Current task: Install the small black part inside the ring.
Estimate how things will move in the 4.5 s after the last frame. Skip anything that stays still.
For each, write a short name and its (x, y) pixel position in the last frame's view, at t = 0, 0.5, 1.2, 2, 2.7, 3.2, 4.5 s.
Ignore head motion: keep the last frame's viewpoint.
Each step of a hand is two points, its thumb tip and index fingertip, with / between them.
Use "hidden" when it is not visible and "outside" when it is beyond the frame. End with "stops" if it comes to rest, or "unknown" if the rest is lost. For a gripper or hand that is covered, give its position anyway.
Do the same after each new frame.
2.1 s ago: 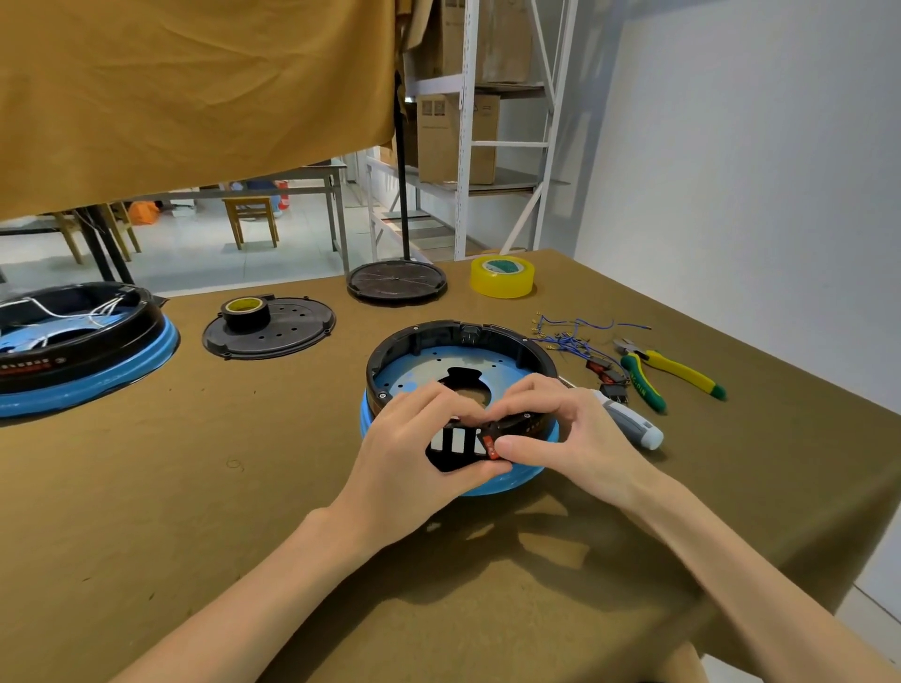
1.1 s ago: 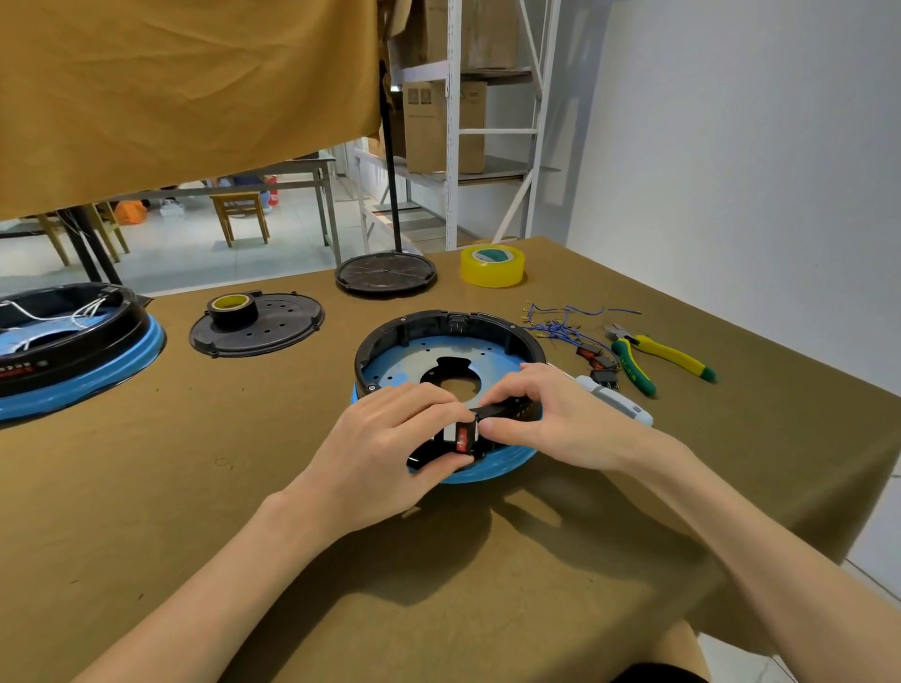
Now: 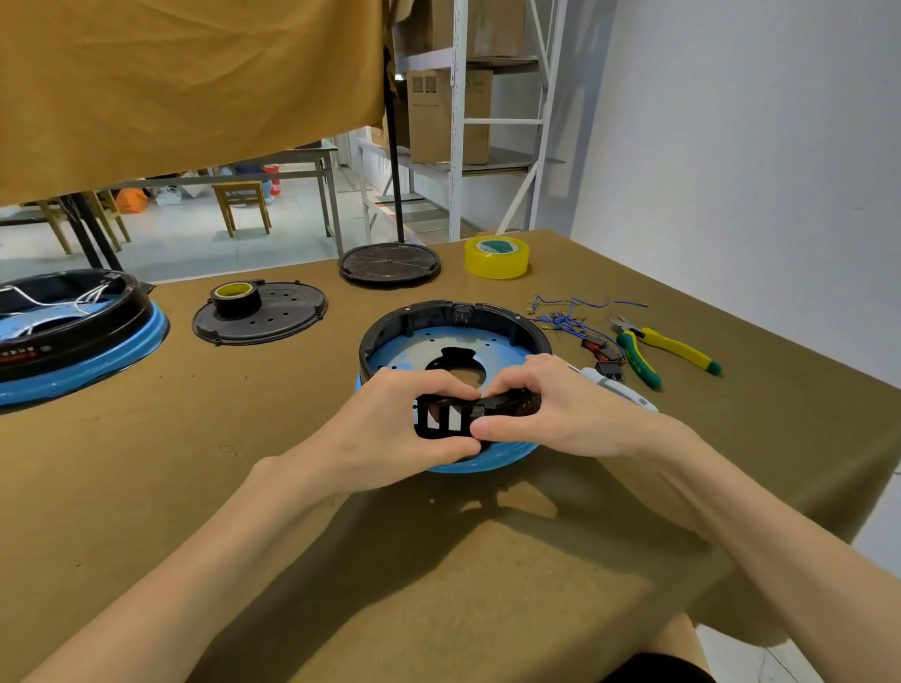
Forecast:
small black switch with red rocker: (479, 420) (476, 423) (477, 424) (477, 421) (480, 416) (486, 399) (504, 396)
small black switch with red rocker: (608, 369) (608, 369) (608, 369) (608, 369) (608, 369) (608, 369) (530, 290)
left hand: (474, 440)/(479, 397) (463, 409)/(478, 400) (475, 400)/(483, 400) (473, 430)/(468, 399) (481, 403)/(476, 402) (484, 390)/(475, 391) (486, 394)/(480, 383)
right hand: (472, 419)/(476, 415) (478, 424)/(481, 421) (476, 409)/(479, 421) (474, 412)/(469, 405) (480, 414)/(470, 392) (486, 402)/(473, 369) (519, 305)/(522, 285)

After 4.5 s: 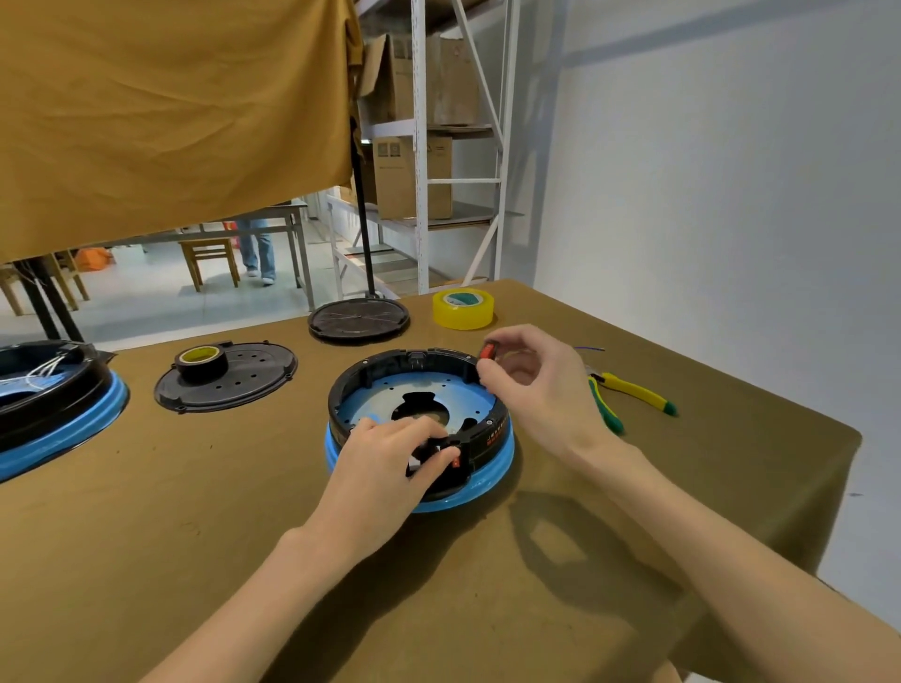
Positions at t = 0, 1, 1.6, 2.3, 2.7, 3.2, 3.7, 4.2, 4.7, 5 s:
black and blue ring housing: (420, 423) (416, 423) (403, 436) stops
small black switch with red rocker: (489, 352) (455, 435) (465, 458) (508, 428) (475, 464) (466, 466) stops
left hand: (454, 452)/(449, 440) (439, 447)/(440, 425) (452, 460)/(446, 440) (451, 460)/(442, 449) (447, 468)/(442, 447) (450, 466)/(448, 452) (450, 464)/(444, 460) (454, 461)/(459, 440) (458, 447)/(467, 432) (459, 449)/(466, 432)
right hand: (480, 364)/(482, 345) (454, 449)/(444, 405) (456, 461)/(447, 422) (502, 436)/(500, 406) (467, 474)/(471, 438) (457, 476)/(464, 447) (472, 477)/(450, 447) stops

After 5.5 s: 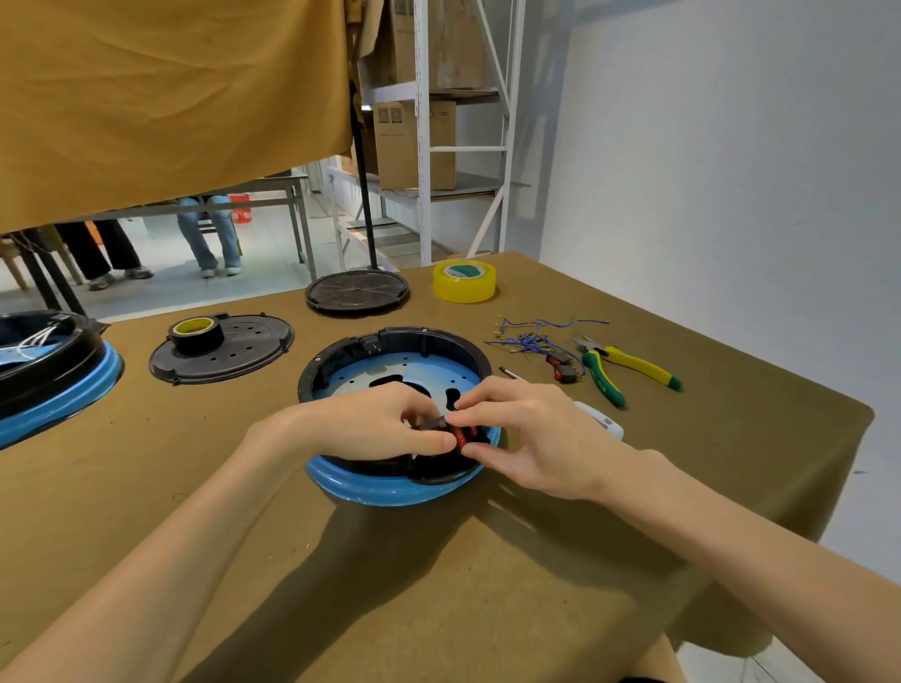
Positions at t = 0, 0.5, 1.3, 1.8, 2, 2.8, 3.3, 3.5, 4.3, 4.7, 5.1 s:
small black switch with red rocker: (566, 373) (566, 373) (566, 373) (566, 373) (566, 373) (566, 373) (566, 373) (556, 368) (512, 345) (451, 368) (463, 400)
left hand: (459, 432)/(448, 440) (456, 436)/(431, 452) (457, 432)/(445, 448) (454, 428)/(451, 428) (455, 424)/(449, 400) (450, 428)/(449, 393) (453, 429)/(454, 395) (450, 429)/(453, 396) (436, 434)/(448, 384) (437, 384)/(457, 342) (438, 425)/(452, 384)
right hand: (463, 447)/(441, 417) (469, 447)/(446, 417) (467, 444)/(449, 417) (461, 443)/(447, 416) (451, 438)/(441, 414) (449, 419)/(436, 413) (461, 404)/(446, 389) (542, 335)/(545, 343) (501, 346)/(511, 339) (456, 365)/(443, 353) (458, 397)/(454, 374)

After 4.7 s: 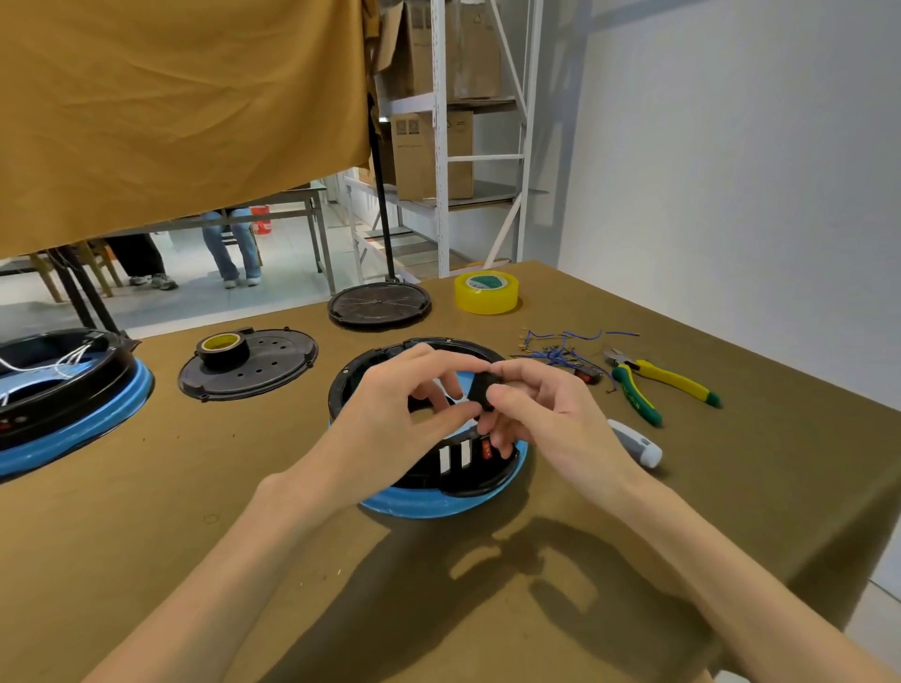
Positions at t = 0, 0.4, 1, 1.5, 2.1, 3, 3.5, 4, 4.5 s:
small black switch with red rocker: (484, 390) (497, 424) (475, 446) (481, 455) stops
left hand: (470, 406)/(490, 363) (470, 448)/(484, 405) (457, 440)/(480, 421) (458, 464)/(476, 442) (467, 458)/(487, 444) (469, 454)/(485, 445) (471, 455)/(488, 448) (469, 455)/(488, 443) (467, 453)/(483, 442)
right hand: (489, 386)/(475, 374) (492, 420)/(487, 395) (468, 465)/(460, 422) (470, 460)/(476, 441) (468, 469)/(470, 444) (470, 464)/(470, 442) (481, 472)/(471, 448) (478, 467)/(474, 450) (484, 465)/(477, 439)

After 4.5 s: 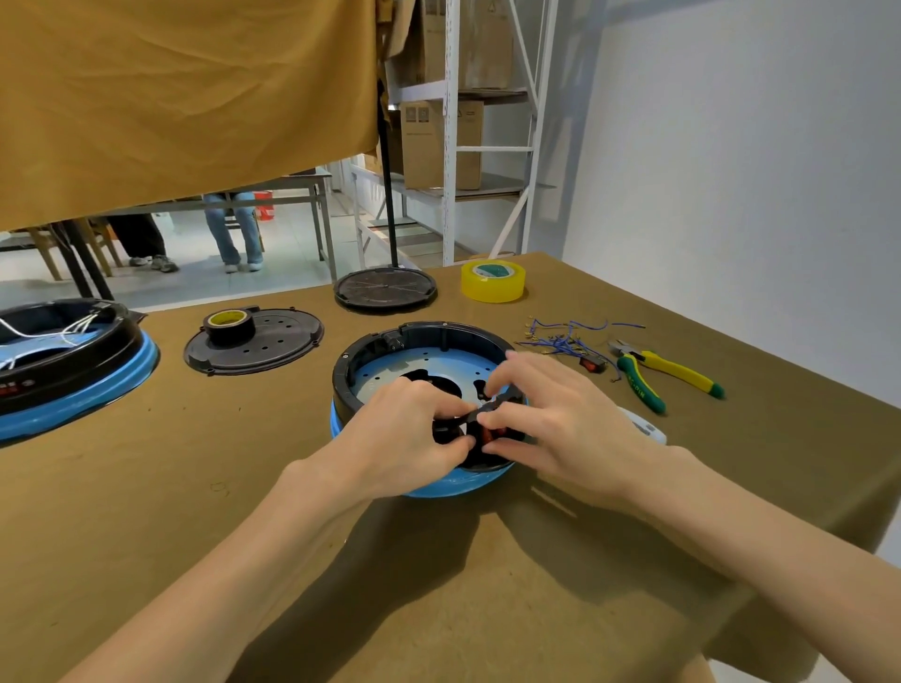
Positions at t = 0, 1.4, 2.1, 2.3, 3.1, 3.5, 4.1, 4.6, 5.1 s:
small black switch with red rocker: (591, 363) (591, 363) (591, 363) (588, 360) (575, 348) (569, 342) (501, 370) (503, 369) (490, 421)
left hand: (476, 430)/(491, 421) (475, 426)/(481, 397) (485, 415)/(478, 379) (486, 414)/(484, 377) (487, 416)/(483, 382) (496, 410)/(487, 384) (482, 365)/(501, 345) (479, 375)/(496, 346) (454, 434)/(475, 399)
right hand: (492, 443)/(486, 418) (489, 438)/(476, 408) (495, 442)/(471, 403) (578, 338)/(569, 337) (580, 353)/(595, 347) (559, 349)/(566, 321) (509, 366)/(501, 352) (483, 390)/(490, 343) (475, 429)/(482, 409)

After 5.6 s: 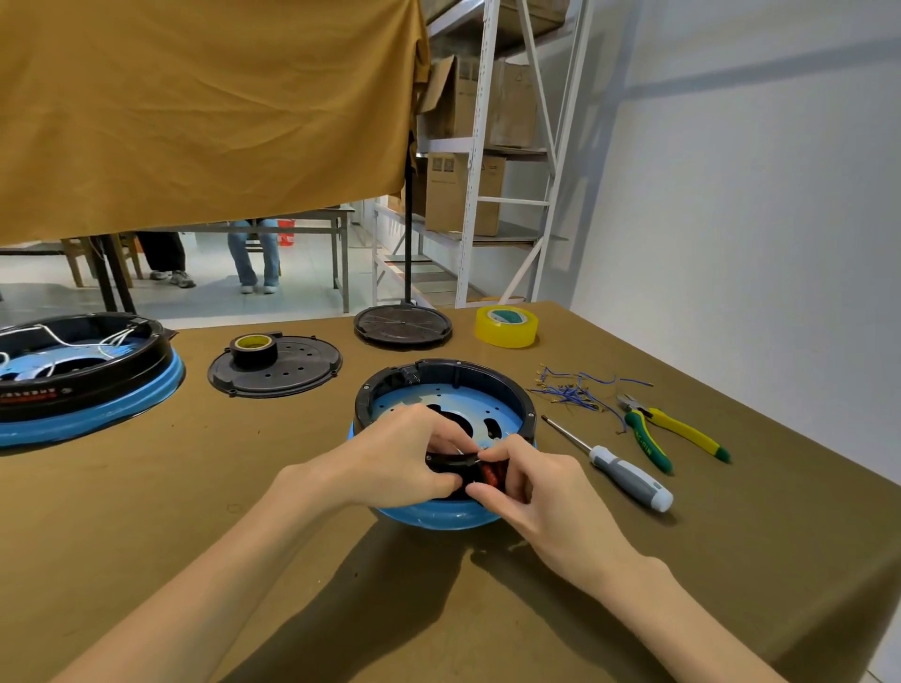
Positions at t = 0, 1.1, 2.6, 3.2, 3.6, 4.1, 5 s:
left hand: (465, 473)/(488, 451) (469, 473)/(475, 458) (467, 475)/(452, 469) (451, 489)/(459, 467) (447, 488)/(457, 463) (474, 491)/(460, 462) (477, 466)/(479, 456)

